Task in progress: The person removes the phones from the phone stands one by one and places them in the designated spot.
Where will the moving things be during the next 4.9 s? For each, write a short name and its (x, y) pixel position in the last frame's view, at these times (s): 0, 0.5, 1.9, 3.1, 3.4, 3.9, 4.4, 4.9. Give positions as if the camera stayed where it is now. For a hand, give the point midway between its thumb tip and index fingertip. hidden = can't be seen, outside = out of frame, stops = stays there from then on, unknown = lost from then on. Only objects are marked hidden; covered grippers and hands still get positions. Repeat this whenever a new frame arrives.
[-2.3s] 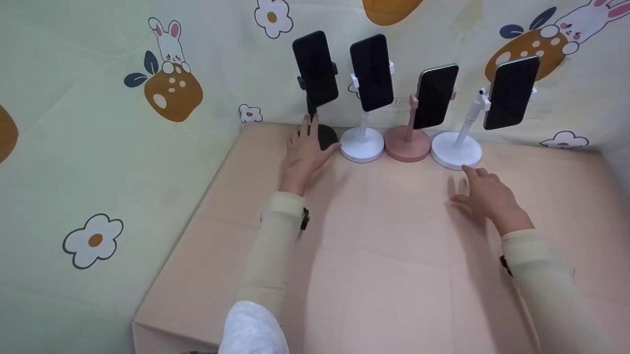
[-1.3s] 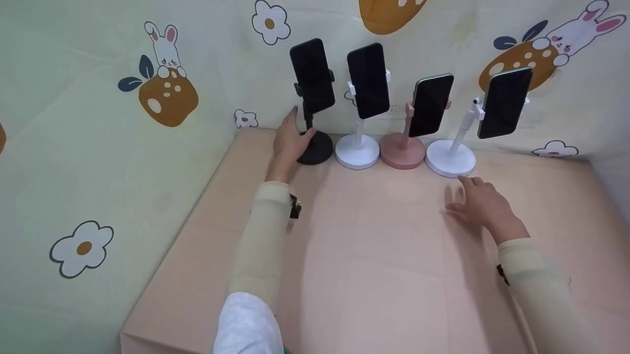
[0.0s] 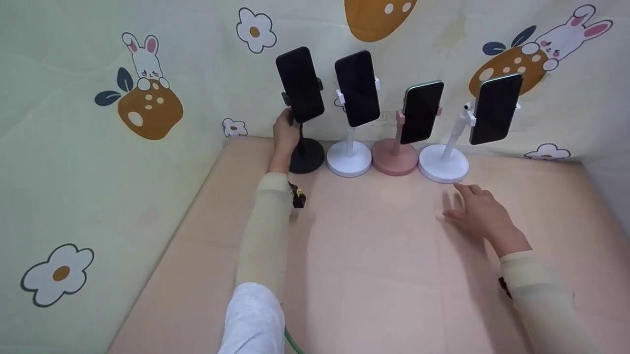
black phone stand: (299, 129) (293, 132) (297, 149) (314, 159) stops
black smartphone: (300, 85) (298, 87) (303, 99) (327, 111) (328, 114) stops
left hand: (295, 115) (289, 118) (296, 138) (314, 147) (314, 149) (315, 151) (314, 150) (307, 153)

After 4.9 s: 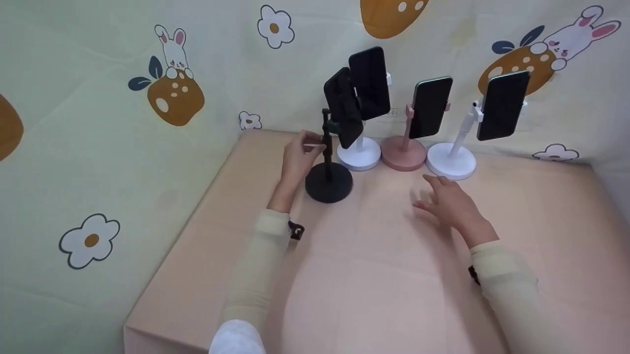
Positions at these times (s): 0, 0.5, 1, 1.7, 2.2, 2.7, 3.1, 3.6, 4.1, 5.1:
left hand: (319, 144) (316, 145) (318, 148) (326, 148) (328, 146) (325, 138) (325, 134) (328, 132) stops
right hand: (416, 192) (412, 193) (410, 194) (406, 196) (406, 195) (404, 194) (402, 191) (398, 189) (388, 185) (354, 136)

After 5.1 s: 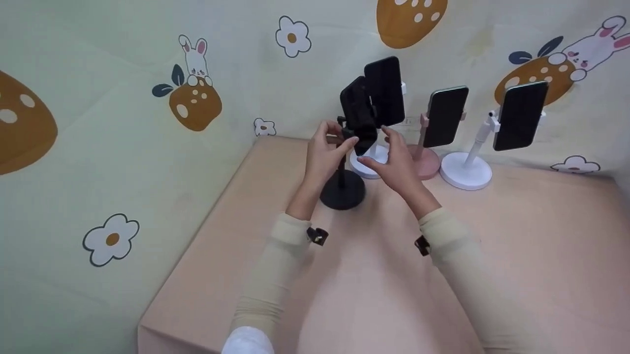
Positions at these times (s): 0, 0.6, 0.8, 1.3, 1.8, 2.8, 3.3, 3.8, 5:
black smartphone: (358, 115) (359, 114) (360, 114) (359, 115) (362, 117) (360, 121) (360, 126) (369, 129) (374, 139)
left hand: (345, 136) (345, 137) (343, 139) (342, 141) (343, 139) (344, 138) (344, 140) (339, 143) (337, 151)
right hand: (368, 144) (355, 134) (356, 134) (358, 139) (361, 141) (359, 147) (358, 151) (367, 153) (374, 163)

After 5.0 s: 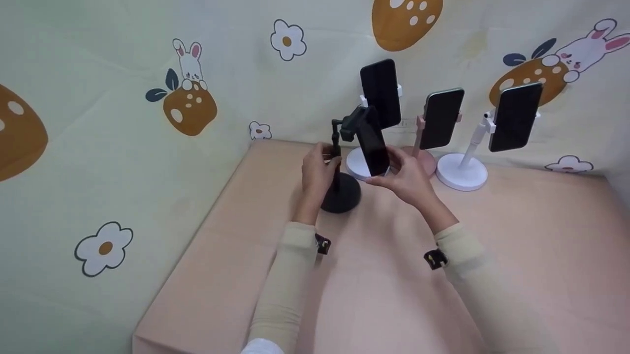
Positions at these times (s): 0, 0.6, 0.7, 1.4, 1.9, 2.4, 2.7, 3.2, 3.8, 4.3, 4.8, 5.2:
black phone stand: (337, 162) (336, 162) (336, 163) (337, 163) (337, 162) (337, 163) (337, 163) (337, 162) (333, 157) (329, 150) (324, 146) (322, 143)
black smartphone: (371, 142) (376, 151) (377, 152) (384, 159) (392, 164) (398, 168) (401, 170) (406, 174) (413, 175) (424, 178) (432, 176) (429, 175)
left hand: (334, 154) (333, 155) (333, 156) (333, 155) (332, 156) (332, 156) (332, 156) (332, 156) (329, 150) (324, 142) (319, 138) (318, 135)
right hand: (371, 166) (374, 171) (376, 173) (383, 179) (387, 184) (395, 189) (397, 191) (403, 194) (410, 194) (422, 197) stops

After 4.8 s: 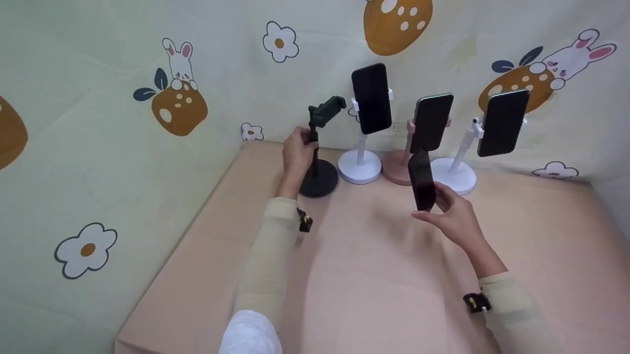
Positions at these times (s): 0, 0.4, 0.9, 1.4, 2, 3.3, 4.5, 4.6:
black smartphone: (421, 180) (419, 179) (426, 180) (433, 178) (450, 173) (470, 182) (487, 188) (488, 188)
left hand: (310, 140) (309, 137) (311, 134) (311, 134) (310, 138) (323, 162) stops
right hand: (418, 200) (415, 199) (423, 200) (429, 199) (446, 195) (463, 204) (481, 208) (482, 209)

